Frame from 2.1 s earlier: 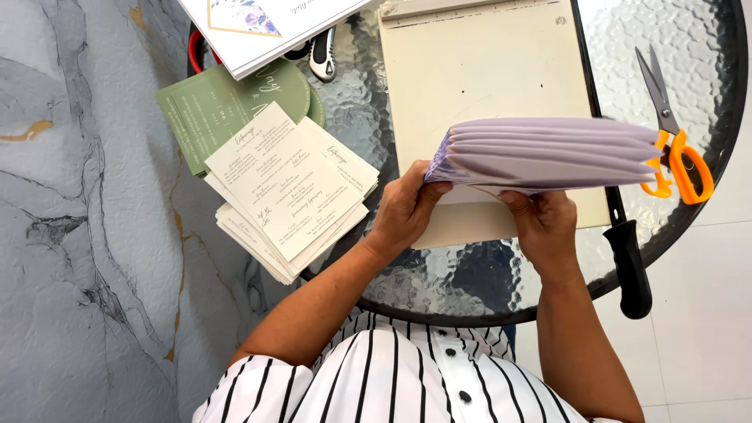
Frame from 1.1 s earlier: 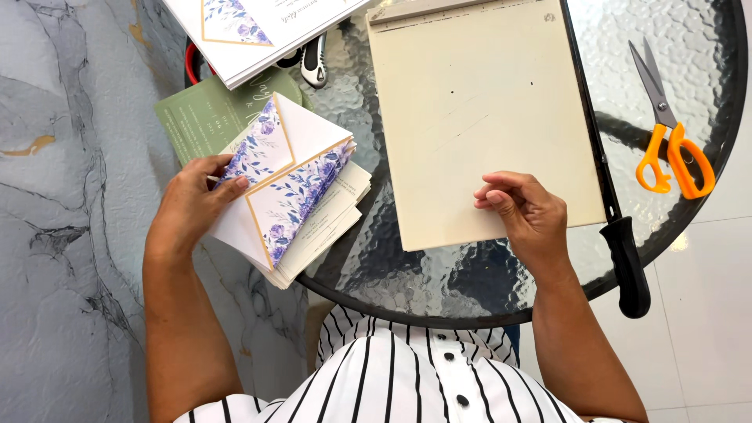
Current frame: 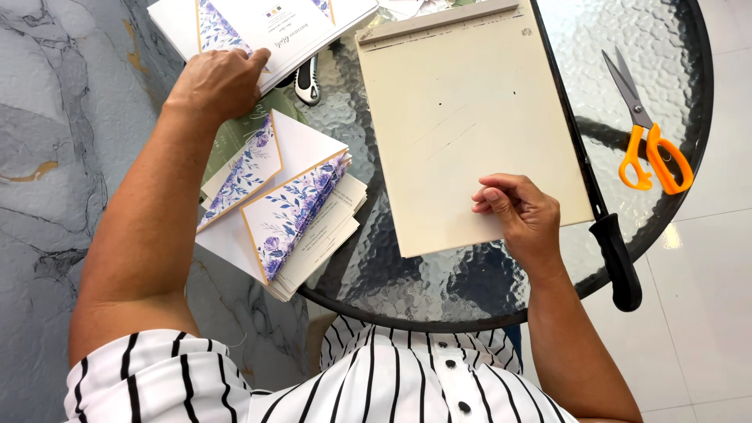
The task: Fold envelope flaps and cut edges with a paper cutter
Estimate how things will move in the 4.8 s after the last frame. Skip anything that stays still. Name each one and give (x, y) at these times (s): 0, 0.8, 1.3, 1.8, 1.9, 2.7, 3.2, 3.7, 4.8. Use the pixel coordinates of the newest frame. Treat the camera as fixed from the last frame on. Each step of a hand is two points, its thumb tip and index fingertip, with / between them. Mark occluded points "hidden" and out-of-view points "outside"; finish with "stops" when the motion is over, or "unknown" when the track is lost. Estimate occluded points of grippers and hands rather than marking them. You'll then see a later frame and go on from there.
floral printed envelope sheet: (268, 21) (271, 8) (322, 14) (483, 91) (484, 84) (489, 7) outside (478, 17) (471, 47)
black-handled paper cutter blade arm: (590, 179) (590, 179) (590, 179) (590, 179) (590, 179) (580, 153) (582, 151) (549, 166) (638, 65)
left hand: (250, 72)/(258, 58) (227, 50)/(252, 22) (350, 57)/(382, 36) (412, 179)/(440, 167) (415, 179)/(437, 167) (439, 162)/(451, 115) (442, 161)/(456, 111) (484, 154)/(476, 108) (404, 112)/(374, 74)
right hand: (487, 192)/(483, 183) (487, 192)/(482, 183) (486, 189)/(480, 180) (485, 206)/(486, 197) (516, 216)/(515, 205) (585, 212)/(600, 212) (581, 207)/(586, 230) (533, 224)/(531, 246) (690, 122)/(654, 162)

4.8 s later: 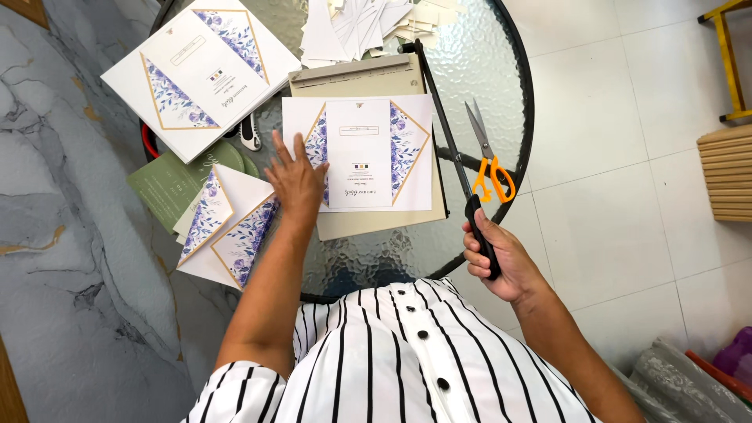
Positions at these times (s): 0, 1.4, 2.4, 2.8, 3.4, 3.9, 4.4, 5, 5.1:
floral printed envelope sheet: (358, 153) (370, 116) stops
black-handled paper cutter blade arm: (458, 167) (452, 170) (453, 173) (452, 172) (450, 174) stops
left hand: (325, 165)/(298, 137) (393, 184)/(391, 158) (391, 179)/(392, 155) stops
right hand: (479, 208)/(465, 227) (466, 221)/(454, 232) (465, 222)/(453, 235) (464, 222)/(453, 236) (462, 223)/(452, 237) (465, 223)/(450, 238) (463, 223)/(451, 241) (458, 226)/(449, 244) (456, 227)/(449, 244)

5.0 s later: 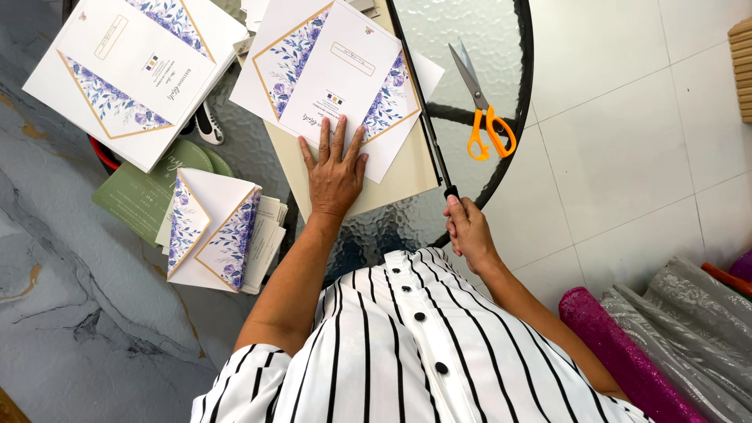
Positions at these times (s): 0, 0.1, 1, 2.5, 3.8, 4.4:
floral printed envelope sheet: (338, 78) (339, 78) (339, 77) (350, 127) (356, 112) (357, 109)
left hand: (366, 153)/(365, 127) (367, 153)/(366, 127) (365, 153)/(365, 125) (387, 151)/(382, 115) (393, 139)/(387, 101) (393, 141)/(386, 101)
right hand: (453, 196)/(445, 216) (451, 196)/(446, 215) (446, 195)/(441, 212) (471, 194)/(454, 210) (468, 196)/(452, 211) (466, 197)/(451, 211)

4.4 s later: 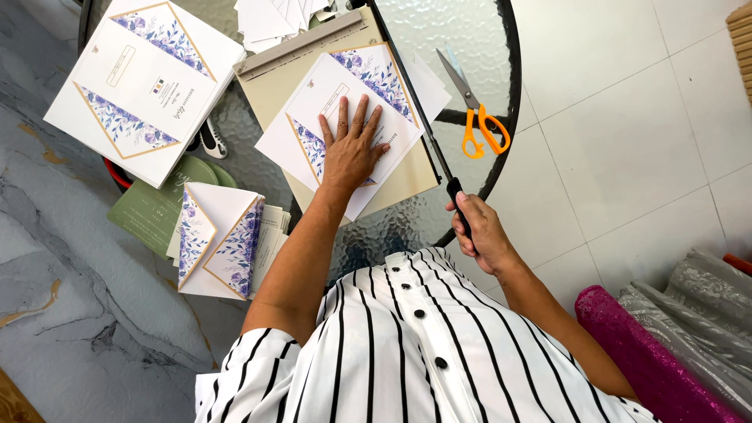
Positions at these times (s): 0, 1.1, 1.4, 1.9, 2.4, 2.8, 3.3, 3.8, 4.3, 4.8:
floral printed envelope sheet: (353, 116) (353, 117) (352, 117) (354, 116) (352, 116) (352, 116) (349, 117) (352, 119) (351, 141) (345, 132)
left hand: (389, 144)/(380, 107) (387, 153)/(363, 114) (387, 153)/(363, 115) (387, 153)/(364, 114) (387, 153)/(363, 114) (387, 153)/(363, 115) (385, 151)/(362, 113) (382, 152)/(371, 118) (353, 191)/(368, 155) (372, 177)/(360, 136)
right hand: (461, 192)/(448, 208) (458, 192)/(448, 209) (456, 193)/(446, 210) (454, 193)/(446, 209) (452, 193)/(444, 209) (451, 193)/(443, 209) (444, 192)/(438, 205) (453, 192)/(444, 208) (462, 189)/(447, 205) (461, 190)/(448, 208)

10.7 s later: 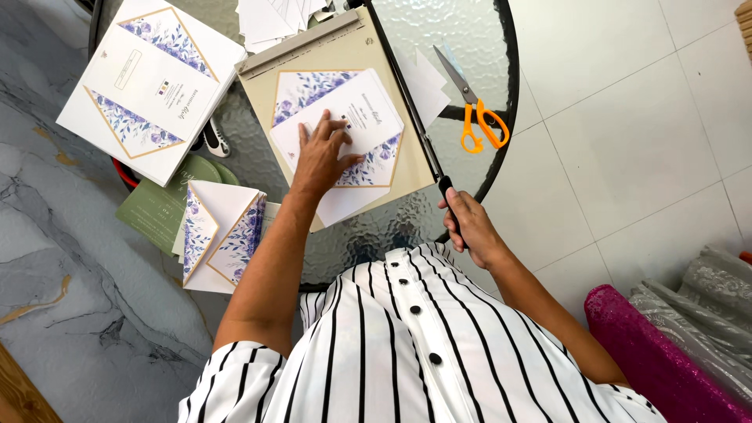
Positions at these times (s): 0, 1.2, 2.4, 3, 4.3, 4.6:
floral printed envelope sheet: (336, 129) (350, 122) stops
left hand: (365, 157)/(351, 144) (373, 155)/(368, 112) stops

